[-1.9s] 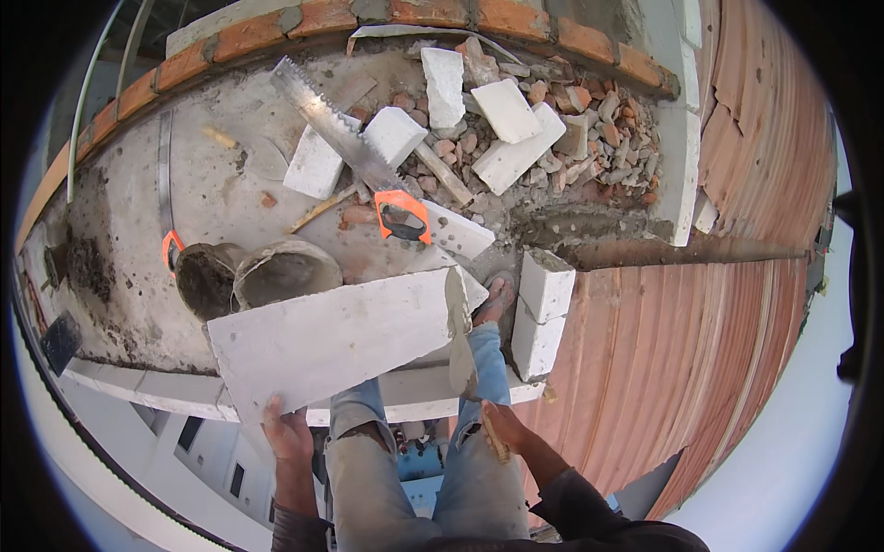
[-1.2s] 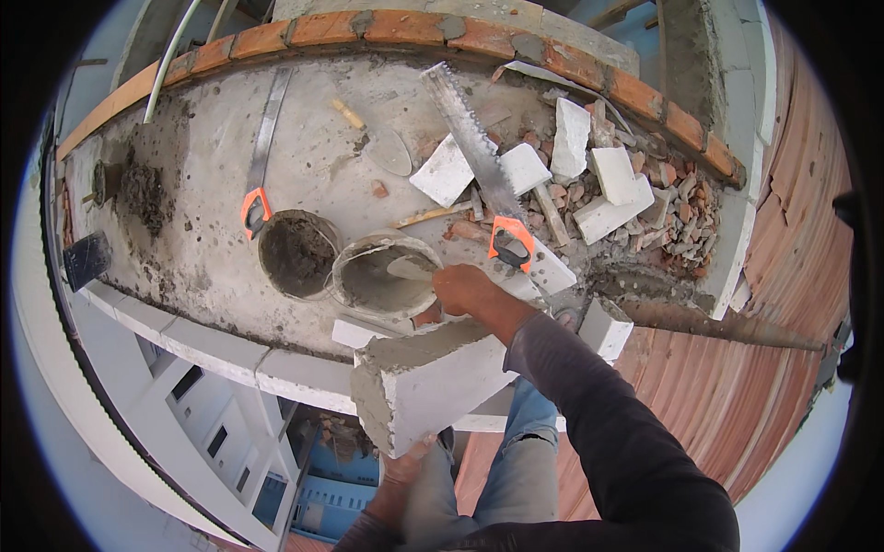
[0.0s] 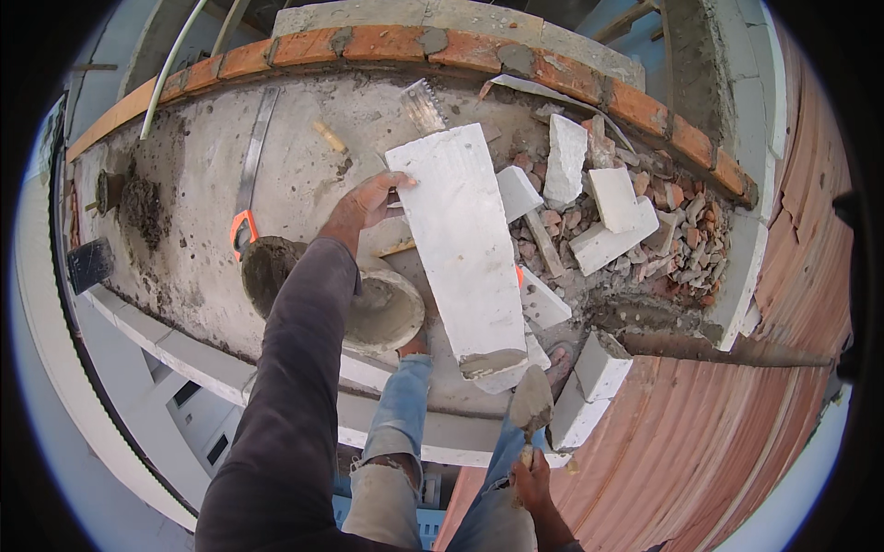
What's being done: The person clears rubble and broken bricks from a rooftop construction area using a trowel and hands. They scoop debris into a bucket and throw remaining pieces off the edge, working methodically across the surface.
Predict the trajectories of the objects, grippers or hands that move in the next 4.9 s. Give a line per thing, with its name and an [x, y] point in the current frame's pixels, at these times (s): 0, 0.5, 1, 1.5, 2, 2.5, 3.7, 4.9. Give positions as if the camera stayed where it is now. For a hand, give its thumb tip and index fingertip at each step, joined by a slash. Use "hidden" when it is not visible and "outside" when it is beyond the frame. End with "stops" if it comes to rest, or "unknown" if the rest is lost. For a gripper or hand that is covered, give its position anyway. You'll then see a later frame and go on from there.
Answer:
large white block: [460, 248] [457, 247] [457, 247] [457, 247] [457, 247] [457, 247] [457, 247] [610, 279]
mortar-covered trowel: [530, 408] [411, 371] [354, 343] [433, 321] [548, 328] [599, 390] [621, 362] [529, 418]
pale bucket with light mortar: [380, 309] [372, 308] [356, 316] [367, 250] [505, 241] [542, 301] [350, 361] [389, 370]
left hand: [415, 182]/[417, 178] [335, 331]/[316, 300] [308, 362]/[308, 322] [270, 332]/[278, 271] [371, 353]/[418, 306] [408, 396]/[416, 347] [338, 402]/[332, 401] [567, 328]/[547, 254]
right hand: [514, 463]/[520, 460] [431, 431]/[436, 420] [358, 337]/[358, 330] [438, 332]/[430, 287] [502, 327]/[494, 295] [589, 421]/[546, 401] [615, 412]/[618, 410] [490, 436]/[486, 436]

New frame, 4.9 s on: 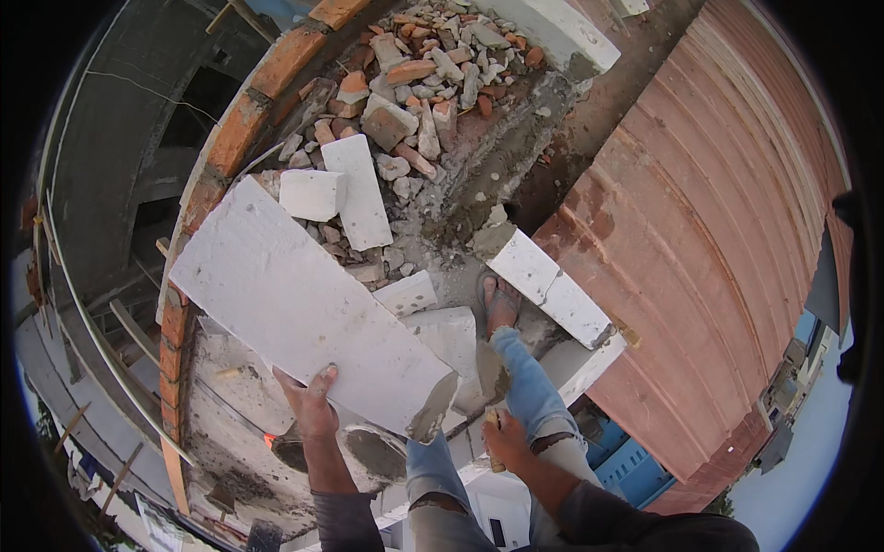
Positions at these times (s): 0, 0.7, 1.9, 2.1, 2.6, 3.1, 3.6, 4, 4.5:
large white block: [311, 306] [532, 127] [530, 153] [529, 161] [529, 161] [529, 161] [529, 161] [524, 148] [518, 143]
mortar-covered trowel: [492, 386] [459, 380] [437, 392] [446, 391] [357, 382] [368, 376] [401, 383] [454, 392] hidden
wooden-handled hammer: [318, 365] [318, 365] [318, 365] [318, 365] [318, 365] [333, 362] [414, 431] [591, 260] [647, 222]
left hand: [334, 372]/[287, 342] [539, 159]/[503, 104] [481, 231]/[439, 204] [385, 348]/[362, 347] [347, 409]/[336, 407] [351, 395]/[342, 397] [411, 472]/[425, 473] [455, 236]/[424, 220] [470, 219]/[444, 217]
right hand: [484, 425]/[485, 425] [455, 429]/[459, 425] [445, 440]/[452, 430] [456, 442]/[463, 429] [399, 404]/[398, 386] [436, 404]/[438, 389] [401, 417]/[398, 422] [586, 240]/[587, 248] [665, 207]/[659, 203]

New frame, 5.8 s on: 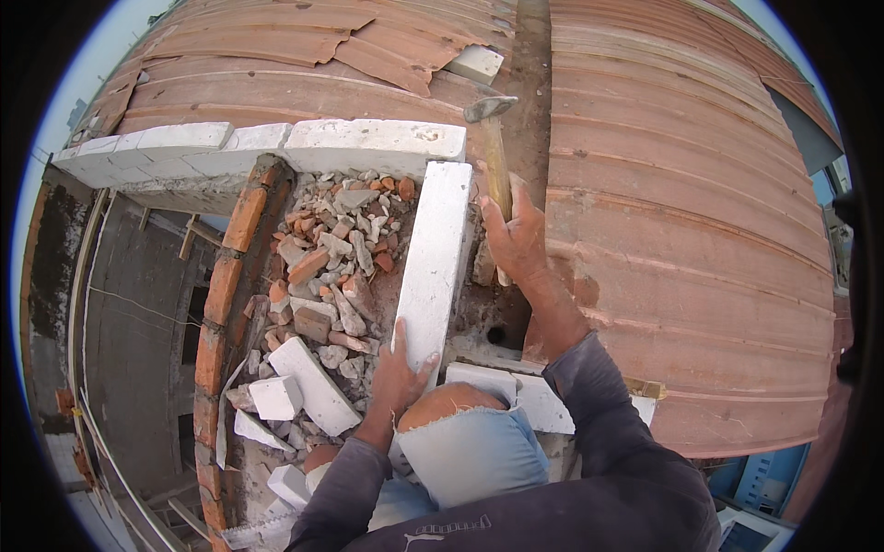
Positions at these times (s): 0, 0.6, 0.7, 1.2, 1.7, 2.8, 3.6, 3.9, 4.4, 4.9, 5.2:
wooden-handled hammer: [495, 172] [557, 84] [565, 137] [652, 142] [522, 215] [452, 360] [473, 195] [464, 244] [434, 247] [374, 251] [413, 243]
left hand: [434, 359]/[395, 321] [438, 358]/[401, 319] [438, 356]/[401, 317] [414, 388]/[396, 372] [416, 388]/[393, 356] [415, 389]/[391, 348] [445, 339]/[417, 297] [445, 342]/[420, 298] [453, 359]/[405, 303] [450, 362]/[411, 304] [446, 353]/[403, 299]
right hand: [490, 205]/[504, 196] [496, 150]/[513, 145] [497, 180]/[513, 176] [509, 181]/[525, 179] [487, 304]/[503, 298] [472, 388]/[488, 379] [490, 254]/[500, 218] [487, 275]/[491, 242] [451, 294]/[448, 257] [394, 265]/[394, 260] [442, 279]/[445, 255]

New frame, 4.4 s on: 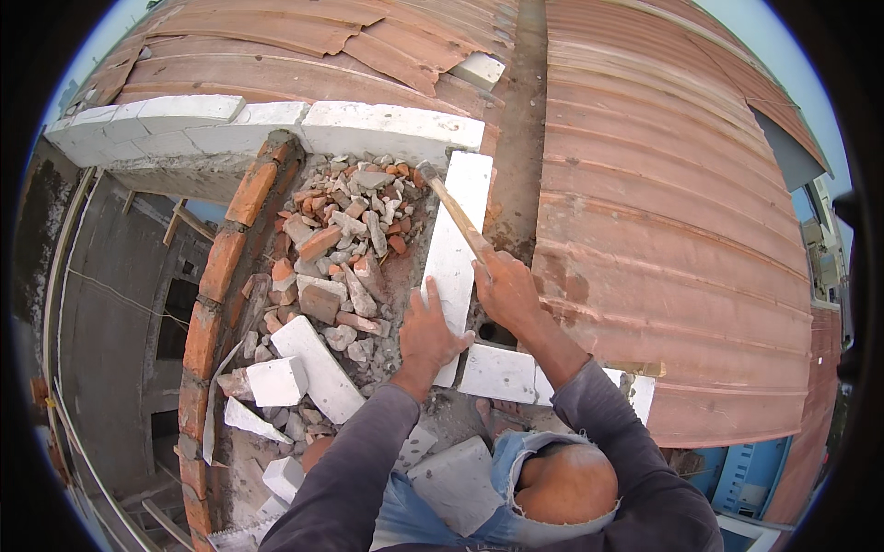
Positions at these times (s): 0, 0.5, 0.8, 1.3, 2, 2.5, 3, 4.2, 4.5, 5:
wooden-handled hammer: [463, 224] [395, 228] [441, 221] [565, 223] [578, 250] [615, 280] [525, 354] [479, 241] [504, 251] [339, 415]
left hand: [470, 337]/[425, 280] [467, 341]/[430, 282] [464, 332]/[422, 277] [444, 351]/[425, 325] [444, 352]/[422, 318] [430, 368]/[412, 350] [431, 367]/[414, 350] [439, 361]/[415, 342] [440, 359]/[413, 342] [393, 399]/[392, 374]
right hand: [479, 268]/[478, 232] [418, 241]/[417, 237] [470, 253]/[471, 232] [553, 281]/[552, 285] [508, 289]/[525, 281] [522, 331]/[531, 319] [510, 380]/[523, 367] [503, 258]/[520, 258] [500, 300]/[519, 297] [431, 420]/[438, 416]

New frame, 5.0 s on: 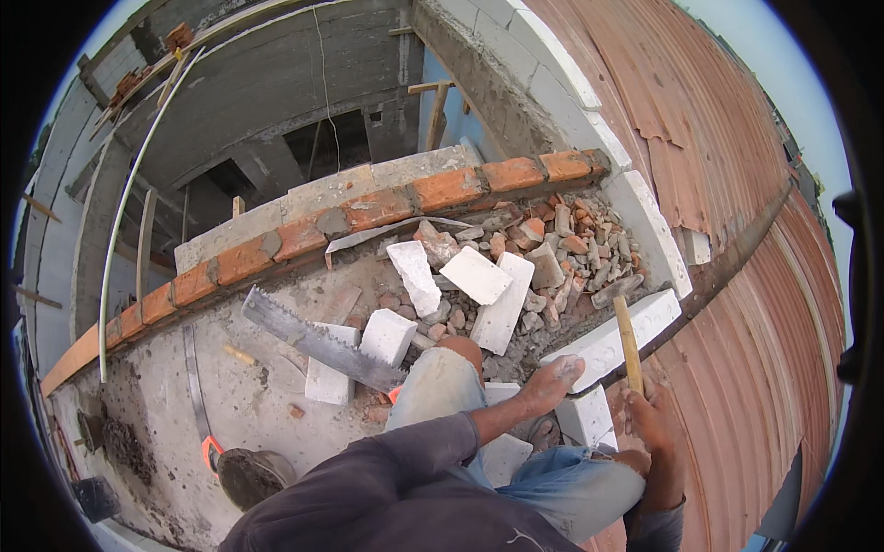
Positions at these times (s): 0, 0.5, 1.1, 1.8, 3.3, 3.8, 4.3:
mortar-covered trowel: hidden hidden hidden hidden [544, 383] [515, 369] [545, 390]
wooden-handled hammer: [630, 348] [306, 425] [305, 437] [334, 448] stops
left hand: [579, 368]/[570, 355] [324, 403]/[318, 402] [343, 442]/[335, 437] [398, 435]/[404, 434] [348, 380]/[343, 366] [262, 424]/[263, 421] [275, 441]/[279, 439]
right hand: [623, 393]/[620, 395] [532, 419]/[524, 410] [569, 444]/[567, 433] [542, 438]/[547, 425] [528, 419]/[536, 414] [523, 396]/[523, 399] [542, 424]/[547, 429]

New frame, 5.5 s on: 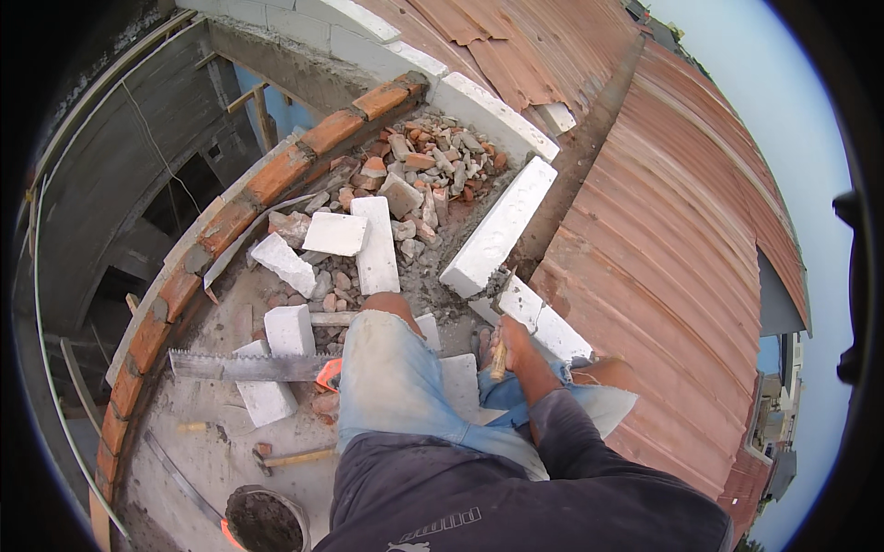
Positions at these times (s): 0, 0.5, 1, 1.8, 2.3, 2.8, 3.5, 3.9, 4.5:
mortar-covered trowel: [493, 320] [492, 322] [369, 306] [365, 358] [447, 323] [537, 302] [495, 298] [503, 305] [502, 331]
bucket with dark mortar: [267, 522] [259, 477] [319, 346] [343, 334] [315, 344] [302, 355] [255, 448] [263, 469] [263, 473]
left hand: [278, 517]/[280, 512] [269, 526]/[258, 521] [286, 401]/[272, 397] [316, 370]/[291, 359] [276, 380]/[268, 371] [274, 409]/[262, 392] [219, 480]/[212, 463] [225, 469]/[220, 459] [233, 454]/[222, 440]
right hand: [501, 318]/[501, 327] [500, 310]/[500, 318] [437, 347]/[436, 327] [422, 390]/[420, 380] [498, 374]/[494, 373] [505, 324]/[508, 330] [462, 307]/[459, 316] [489, 320]/[479, 325] [499, 339]/[493, 356]

